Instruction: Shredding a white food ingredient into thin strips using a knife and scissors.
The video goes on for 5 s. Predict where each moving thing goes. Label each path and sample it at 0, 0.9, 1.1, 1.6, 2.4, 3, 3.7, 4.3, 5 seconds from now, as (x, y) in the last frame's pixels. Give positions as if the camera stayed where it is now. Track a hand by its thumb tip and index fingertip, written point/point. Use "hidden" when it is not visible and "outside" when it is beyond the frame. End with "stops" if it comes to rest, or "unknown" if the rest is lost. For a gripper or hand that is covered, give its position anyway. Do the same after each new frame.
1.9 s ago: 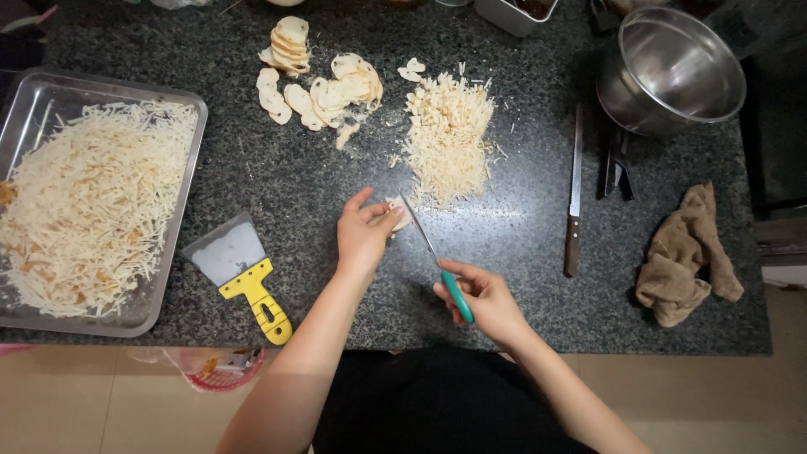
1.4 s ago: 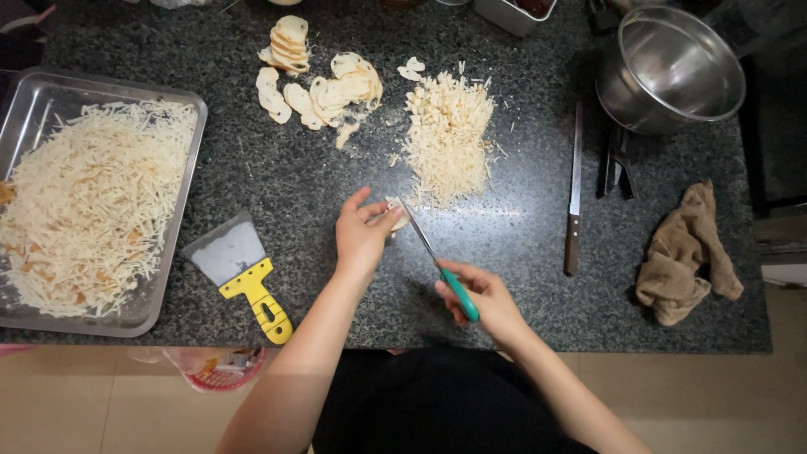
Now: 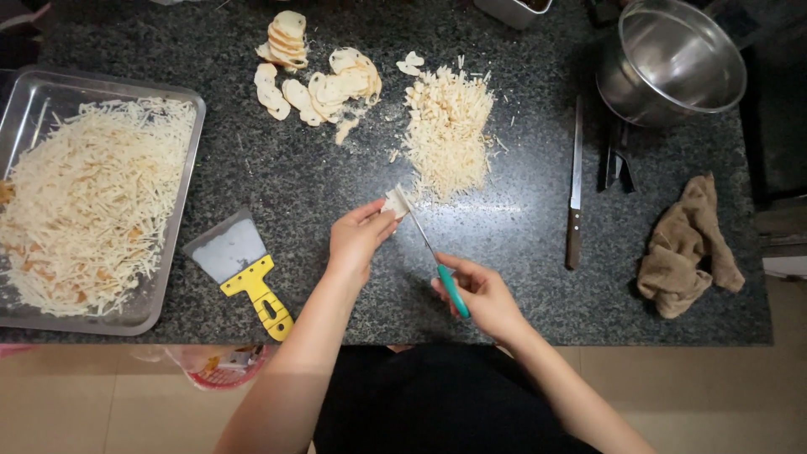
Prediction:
green-handled scissors: (439, 262) (440, 264) (439, 262) (436, 263) (447, 261) (479, 259) (470, 254) (453, 243) (445, 242)
white food slice: (396, 203) (397, 204) (396, 205) (395, 208) (403, 197) (427, 201) (425, 190) (418, 180) (412, 184)
left hand: (392, 215)/(379, 204) (394, 216)/(381, 205) (394, 217)/(381, 205) (396, 217)/(383, 205) (402, 206)/(388, 196) (433, 205)/(415, 197) (425, 198)/(416, 190) (415, 185)/(410, 178) (405, 185)/(406, 183)
right hand: (437, 287)/(439, 258) (436, 288)/(440, 260) (438, 284)/(439, 258) (434, 287)/(436, 260) (446, 284)/(447, 255) (482, 284)/(478, 249) (464, 279)/(469, 245) (446, 271)/(455, 234) (442, 276)/(445, 236)

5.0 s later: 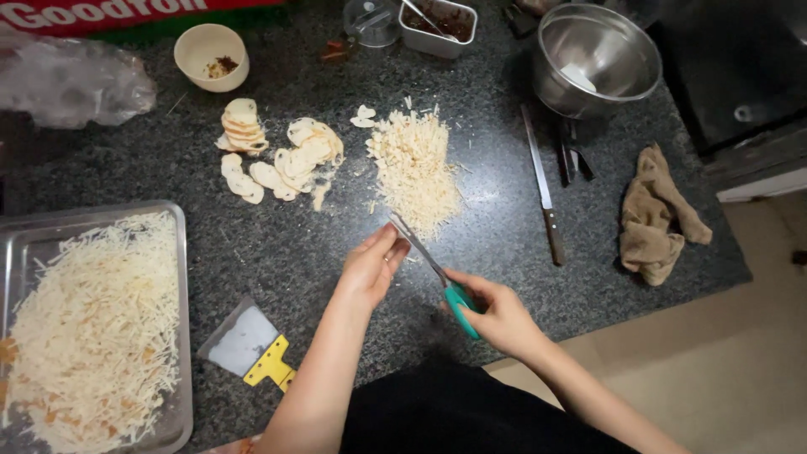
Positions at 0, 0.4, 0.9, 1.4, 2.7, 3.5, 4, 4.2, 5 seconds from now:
green-handled scissors: (445, 280) (448, 283) (452, 284) (452, 287) (452, 296) (471, 277) (492, 262) (494, 261) (435, 282)
white food slice: (397, 226) (403, 230) (407, 232) (404, 230) (401, 242) hidden hidden hidden hidden
left hand: (391, 229)/(392, 226) (395, 234)/(393, 225) (401, 236)/(396, 225) (400, 238)/(395, 227) (397, 245)/(385, 236) (370, 259)/(363, 252) (385, 258)/(383, 246) (387, 258)/(383, 252) (397, 227)/(394, 233)
right hand: (452, 314)/(444, 273) (454, 313)/(447, 277) (462, 315)/(451, 278) (461, 317)/(450, 280) (467, 329)/(455, 288) (460, 305)/(471, 279) (495, 290)/(509, 260) (495, 288)/(511, 258) (437, 310)/(438, 273)

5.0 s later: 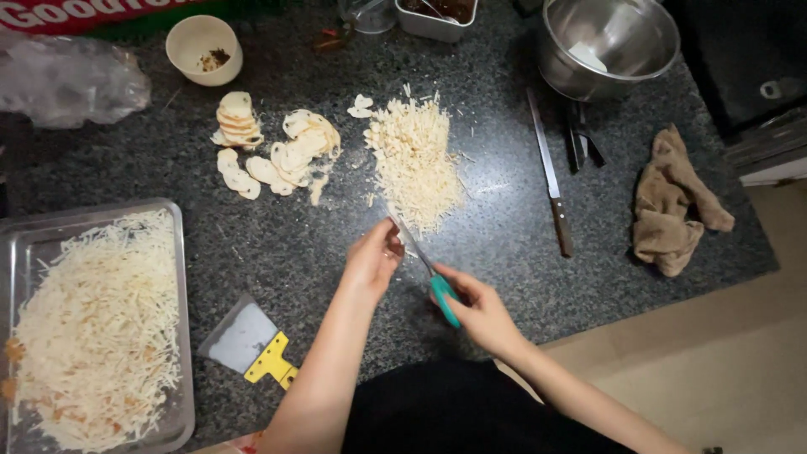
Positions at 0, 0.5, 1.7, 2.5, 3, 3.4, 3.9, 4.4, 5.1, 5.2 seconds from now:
green-handled scissors: (432, 275) (432, 269) (437, 268) (462, 232) (487, 198) (481, 195) (472, 196) (477, 200) (443, 271) (439, 272)
small white food slices: (361, 107) (361, 107) (361, 107) (361, 107) (361, 107) (361, 107) (359, 121) (357, 137) (392, 219) (392, 218)
left hand: (393, 220)/(391, 226) (392, 217)/(392, 222) (393, 215)/(391, 220) (404, 220)/(393, 196) (408, 221)/(409, 218) (327, 156)/(318, 137) (352, 101)/(363, 90) (359, 150)/(349, 142) (401, 224)/(397, 222) (401, 225)/(398, 221)
right hand: (435, 303)/(435, 266) (443, 300)/(438, 263) (451, 298)/(442, 263) (463, 262)/(468, 227) (492, 225)/(508, 199) (494, 221)/(505, 195) (494, 221)/(499, 197) (497, 225)/(503, 199) (444, 306)/(447, 264) (445, 306)/(444, 267)

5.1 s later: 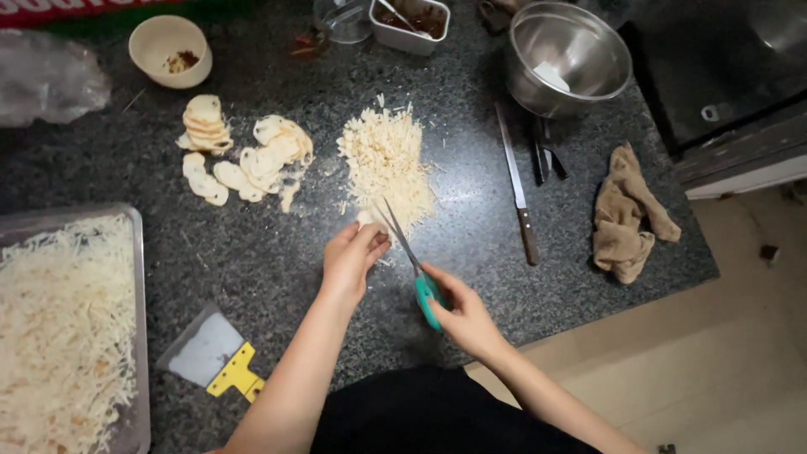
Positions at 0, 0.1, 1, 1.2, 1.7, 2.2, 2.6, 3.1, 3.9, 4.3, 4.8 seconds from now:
left hand: (378, 226)/(374, 224) (378, 226)/(375, 223) (372, 231)/(370, 230) (372, 231)/(371, 229) (375, 228)/(373, 226) (374, 226)/(372, 225) (374, 227)/(370, 225) (370, 227)/(368, 223) (359, 220)/(367, 220) stops

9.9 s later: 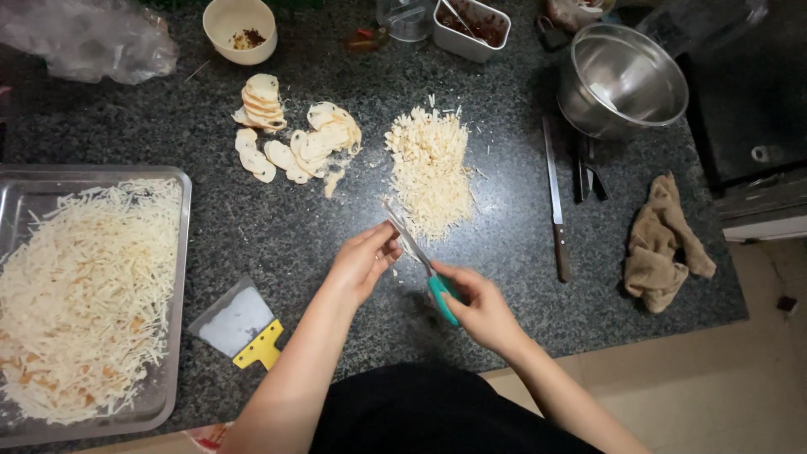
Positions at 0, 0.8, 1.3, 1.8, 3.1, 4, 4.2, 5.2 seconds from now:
green-handled scissors: (430, 270) (427, 271) (428, 275) (433, 275) (437, 273) (433, 271) (435, 273) (496, 240)
left hand: (391, 227)/(394, 228) (390, 230)/(392, 226) (389, 227)/(391, 227) (390, 230)/(392, 229) (391, 228)/(385, 221) (396, 233)/(378, 220) (396, 237)/(371, 223) (221, 202)/(212, 189)
right hand: (438, 302)/(432, 266) (436, 302)/(430, 265) (433, 304)/(430, 266) (444, 304)/(435, 268) (443, 303)/(436, 269) (445, 306)/(437, 268) (447, 305)/(437, 268) (488, 264)/(505, 240)

